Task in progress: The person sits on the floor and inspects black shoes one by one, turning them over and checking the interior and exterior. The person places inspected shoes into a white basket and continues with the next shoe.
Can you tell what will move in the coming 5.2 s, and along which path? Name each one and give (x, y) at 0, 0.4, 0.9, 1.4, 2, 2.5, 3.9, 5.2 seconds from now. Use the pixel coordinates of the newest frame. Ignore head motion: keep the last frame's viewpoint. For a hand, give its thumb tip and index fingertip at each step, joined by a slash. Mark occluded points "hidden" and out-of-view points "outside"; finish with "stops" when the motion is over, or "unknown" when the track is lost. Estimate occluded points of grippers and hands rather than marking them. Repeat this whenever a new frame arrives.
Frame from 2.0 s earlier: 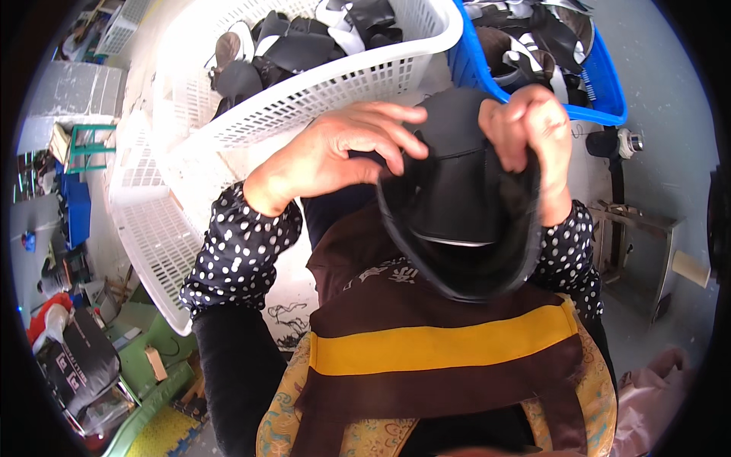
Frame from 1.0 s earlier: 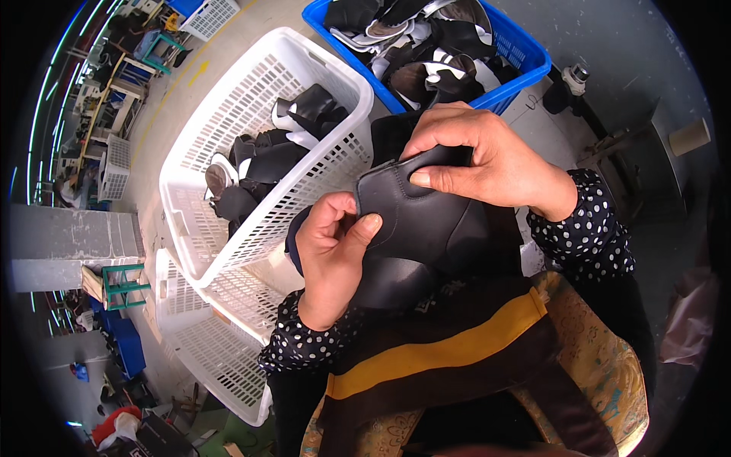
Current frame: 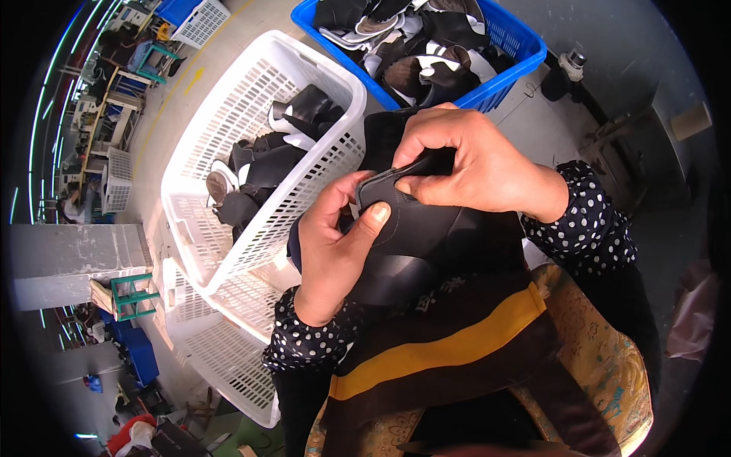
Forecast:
black shoe upper: (420, 226) (415, 227) (412, 228) (431, 204) (237, 132) (268, 166) stops
white plastic basket of shoe uppers: (263, 163) (263, 163) (263, 163) (263, 163) (263, 163) (260, 148) (271, 134) (245, 189)
blue plastic basket of shoe uppers: (420, 53) (420, 53) (420, 53) (420, 53) (420, 53) (415, 39) (147, 147) (147, 147)
left hand: (386, 204)/(374, 178) (386, 180)/(383, 158) (390, 178)/(388, 167) (410, 236)/(405, 218) (187, 164)/(183, 159) (247, 230)/(263, 233) (245, 247)/(253, 246) (235, 251)/(240, 250)
right hand: (407, 188)/(406, 169) (415, 184)/(408, 161) (412, 184)/(411, 163) (429, 188)/(429, 168) (450, 103)/(444, 93) (471, 96)/(484, 103) (322, 79)/(329, 65) (342, 179)/(355, 158)

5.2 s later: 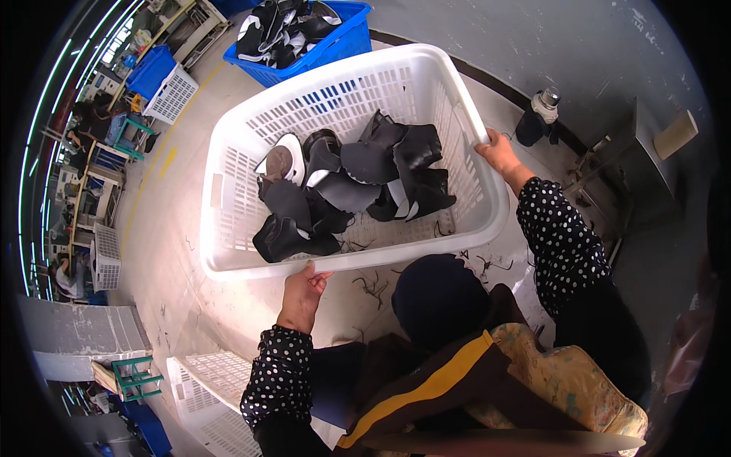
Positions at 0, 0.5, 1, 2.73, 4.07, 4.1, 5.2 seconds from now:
white plastic basket of shoe uppers: (352, 166) (341, 174) (343, 174) (308, 151) stops
nearly empty white plastic basket: (215, 406) (215, 406) (215, 406) outside (399, 350) (399, 353) (400, 366)
grey glove with red cuff: hidden hidden hidden hidden (380, 346) (380, 346) (388, 376)
black glove with white stripes: hidden hidden hidden hidden (399, 350) (399, 350) (417, 373)
left hand: (309, 260)/(316, 262) (304, 250)/(312, 254) (309, 243)/(315, 247) outside (434, 384)/(426, 379) (423, 381)/(414, 377) (400, 386)/(395, 383)
right hand: (475, 147)/(477, 135) (476, 173)/(479, 160) (476, 170)/(478, 158) (463, 270)/(454, 259) (508, 319)/(507, 325) (507, 319)/(506, 325) (500, 355)/(502, 365)

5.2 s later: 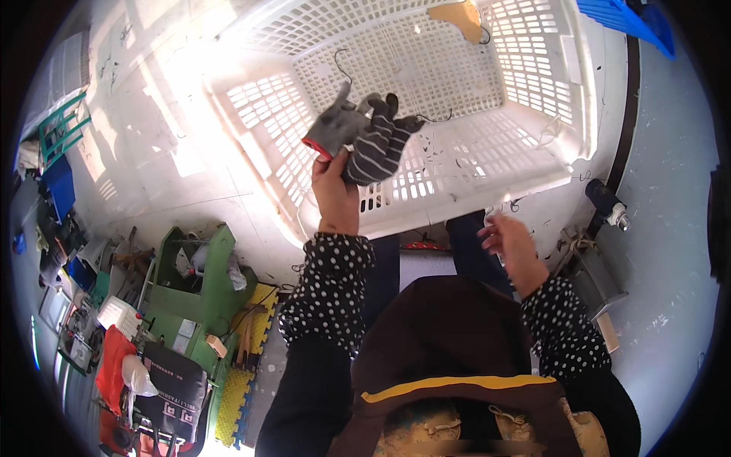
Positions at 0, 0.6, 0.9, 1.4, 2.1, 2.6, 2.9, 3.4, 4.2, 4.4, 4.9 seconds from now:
grey glove with red cuff: (335, 126) (167, 433) outside outside (82, 363) (52, 346) hidden hidden (29, 269) hidden hidden
black glove with white stripes: (379, 146) (436, 398) outside outside (95, 368) (51, 334) hidden hidden (29, 266) hidden hidden
left hand: (343, 151)/(338, 143) (156, 428)/(151, 418) outside outside (77, 385)/(73, 375) (53, 354)/(46, 343) unknown
right hand: (492, 209)/(482, 221) (385, 439)/(406, 404) outside outside (86, 377)/(74, 351) unknown

